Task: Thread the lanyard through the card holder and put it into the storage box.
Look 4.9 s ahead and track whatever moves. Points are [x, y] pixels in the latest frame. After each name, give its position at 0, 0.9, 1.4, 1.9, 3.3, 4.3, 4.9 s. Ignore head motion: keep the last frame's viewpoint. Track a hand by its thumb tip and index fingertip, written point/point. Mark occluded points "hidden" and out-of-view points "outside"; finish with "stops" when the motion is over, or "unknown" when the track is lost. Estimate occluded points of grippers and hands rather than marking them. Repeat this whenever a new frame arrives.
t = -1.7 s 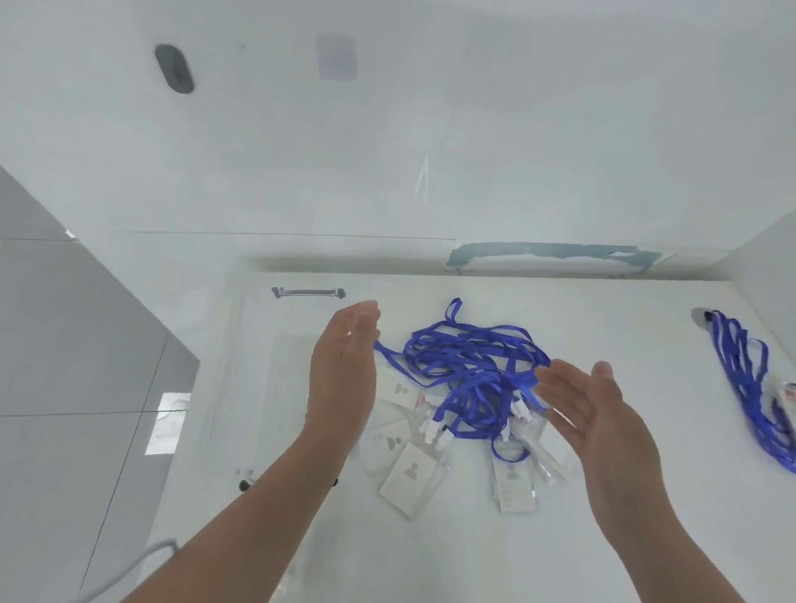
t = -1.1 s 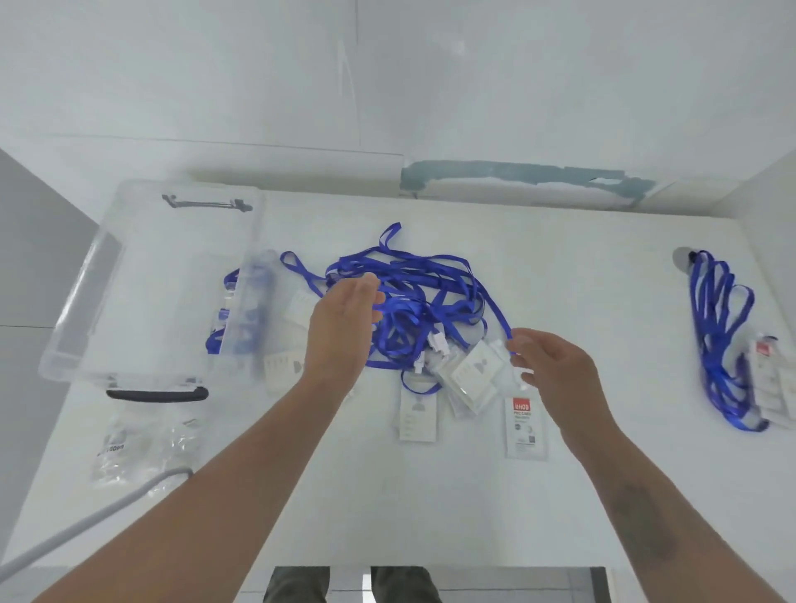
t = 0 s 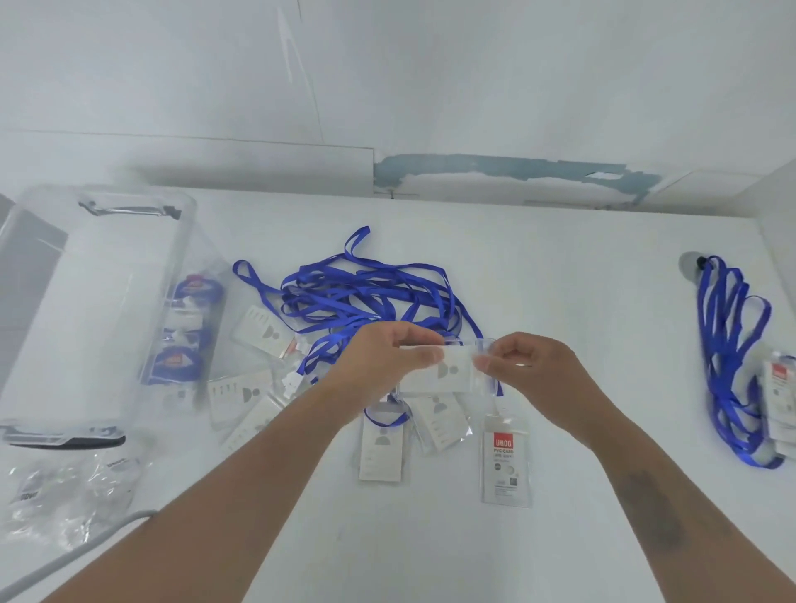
clear card holder with blue lanyard: [444, 369] [362, 263] [378, 293] [390, 318] [355, 327] [383, 344] [357, 351]
left hand: [442, 348]/[443, 339] [315, 250]/[328, 246] [353, 280]/[348, 303] [331, 307]/[355, 309] [322, 314]/[309, 335] [336, 336]/[361, 336] [309, 303]/[328, 281]
right hand: [476, 360]/[489, 369] [440, 301]/[419, 321] [349, 335]/[373, 369] [416, 325]/[384, 332] [352, 362]/[377, 389] [383, 306]/[351, 313] [353, 306]/[351, 325]

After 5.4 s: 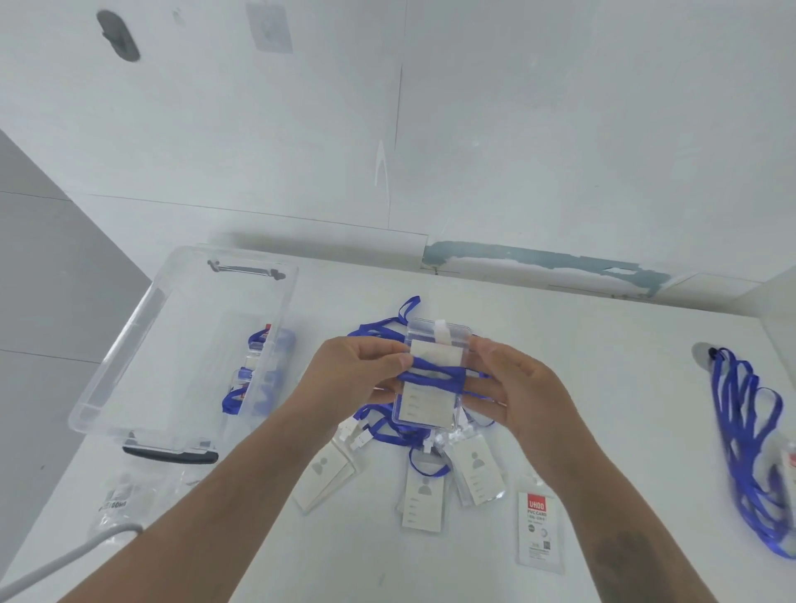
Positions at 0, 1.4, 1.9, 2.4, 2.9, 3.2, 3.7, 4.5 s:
clear card holder with blue lanyard: [432, 375] [240, 330] [258, 329] [259, 342] [266, 347] [262, 344] [245, 344] hidden
left hand: [410, 355]/[409, 353] [159, 292]/[175, 292] [185, 271]/[213, 308] [203, 280]/[235, 310] [208, 281]/[229, 317] [210, 279]/[226, 315] [178, 266]/[197, 292] [114, 254]/[109, 209]
right hand: [478, 344]/[456, 341] [200, 286]/[171, 303] [243, 283]/[225, 307] [253, 294]/[224, 316] [258, 294]/[243, 322] [241, 286]/[233, 324] [235, 293]/[231, 327] [127, 276]/[180, 240]

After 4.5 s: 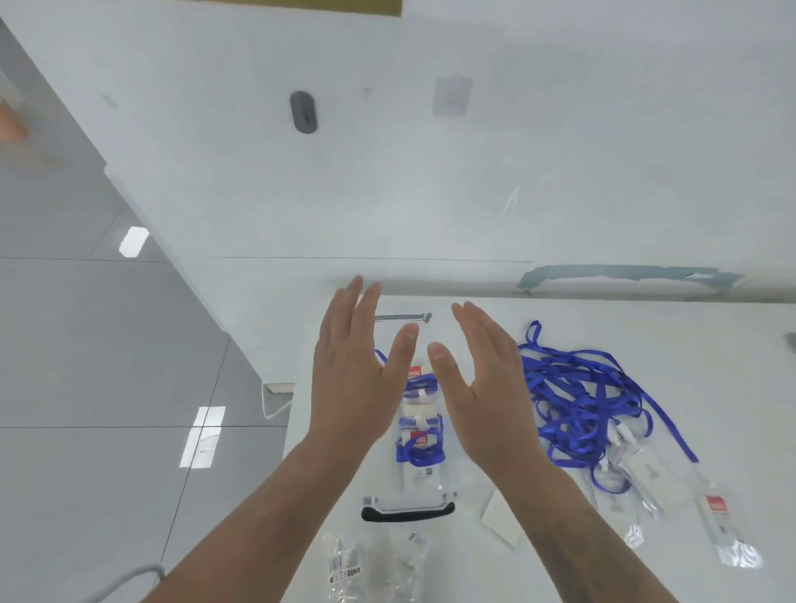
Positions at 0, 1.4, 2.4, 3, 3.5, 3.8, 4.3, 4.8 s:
clear card holder with blue lanyard: [649, 476] [628, 468] [607, 400] [624, 358] [632, 362] [584, 350] [634, 375] [607, 387]
left hand: [407, 323]/[375, 279] [656, 424]/[612, 386] [648, 409]/[646, 407] [653, 363]/[664, 365] [702, 373]/[689, 375] [619, 357]/[620, 364] [694, 384]/[680, 385] [644, 384]/[646, 387]
right hand: [438, 344]/[452, 302] [672, 469]/[669, 429] [707, 416]/[694, 404] [697, 407]/[722, 437] [699, 340]/[701, 350] [674, 395]/[658, 419] [713, 358]/[738, 365] [716, 392]/[701, 398]

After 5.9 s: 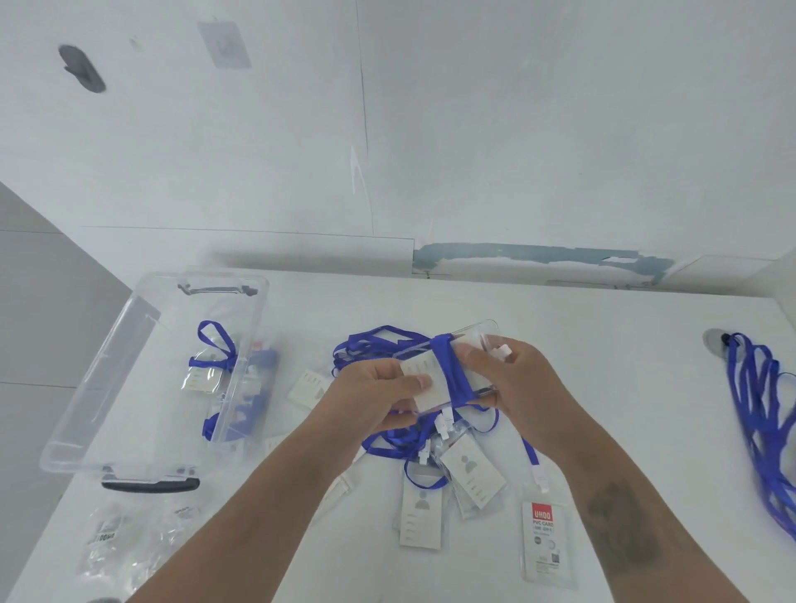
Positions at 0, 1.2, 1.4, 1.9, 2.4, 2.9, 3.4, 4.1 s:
clear card holder with blue lanyard: [453, 369] [455, 386] [442, 382] [329, 369] [162, 353] [170, 365] [194, 387] [210, 387]
left hand: [427, 379]/[430, 373] [428, 374]/[431, 373] [415, 368]/[419, 370] [299, 360]/[305, 356] [132, 344]/[134, 338] [138, 321]/[168, 359] [144, 337]/[196, 368] [166, 334]/[198, 360]
right hand: [458, 344]/[447, 354] [495, 357]/[471, 363] [484, 355]/[458, 360] [359, 343]/[348, 339] [185, 340]/[151, 339] [190, 336]/[161, 359] [210, 343]/[200, 367] [228, 347]/[220, 376]

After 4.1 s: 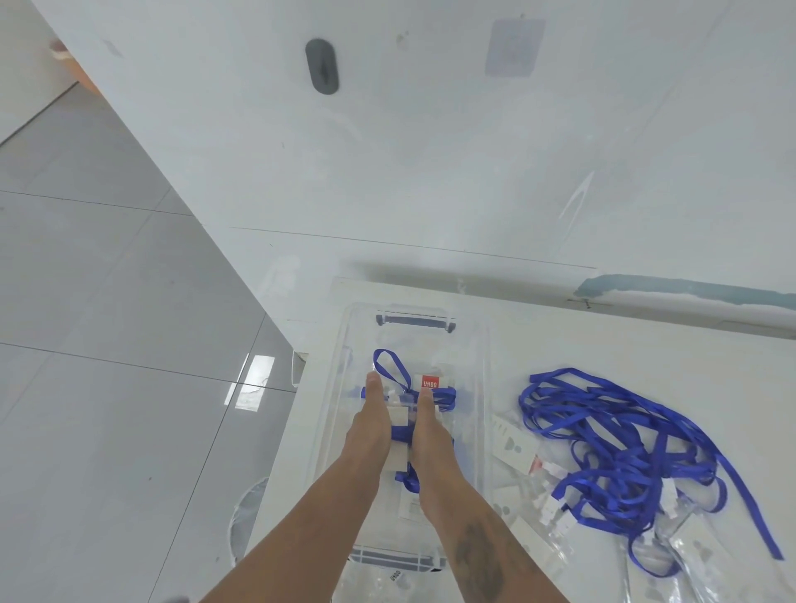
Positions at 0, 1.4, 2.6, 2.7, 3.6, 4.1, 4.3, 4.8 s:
clear card holder with blue lanyard: [399, 430] [384, 449] stops
clear card holder with blue lanyard: [705, 555] [705, 555] [701, 552] [685, 546] [743, 516] [786, 473] [750, 444] [735, 455]
left hand: [371, 375]/[392, 401] [360, 338]/[390, 350] [696, 552]/[657, 512] [680, 556]/[662, 534] [789, 547]/[769, 546] outside outside [773, 469]/[734, 483]
right hand: [425, 389]/[404, 416] [498, 392]/[468, 388] [750, 569]/[745, 531] [727, 572]/[725, 527] outside/[780, 543] outside outside outside

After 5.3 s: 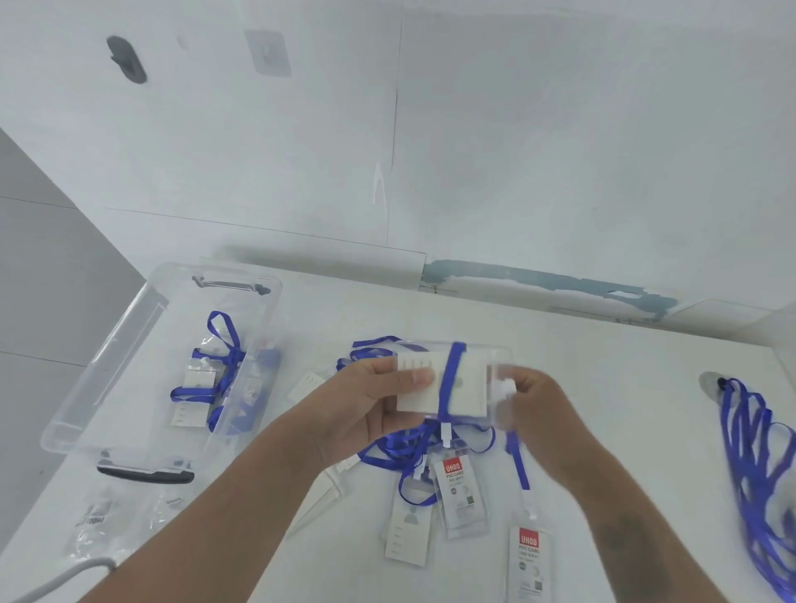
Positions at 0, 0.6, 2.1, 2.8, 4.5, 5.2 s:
clear card holder with blue lanyard: [450, 382] [442, 421] [466, 407] [331, 386] [181, 406] [185, 408]
left hand: [433, 379]/[448, 374] [431, 412]/[433, 412] [448, 400]/[454, 387] [301, 366]/[310, 362] [169, 348]/[186, 378] [182, 349]/[192, 375]
right hand: [470, 401]/[460, 395] [461, 387]/[456, 387] [471, 396]/[461, 390] [374, 393]/[370, 372] [201, 355]/[207, 387] [195, 361]/[197, 387]

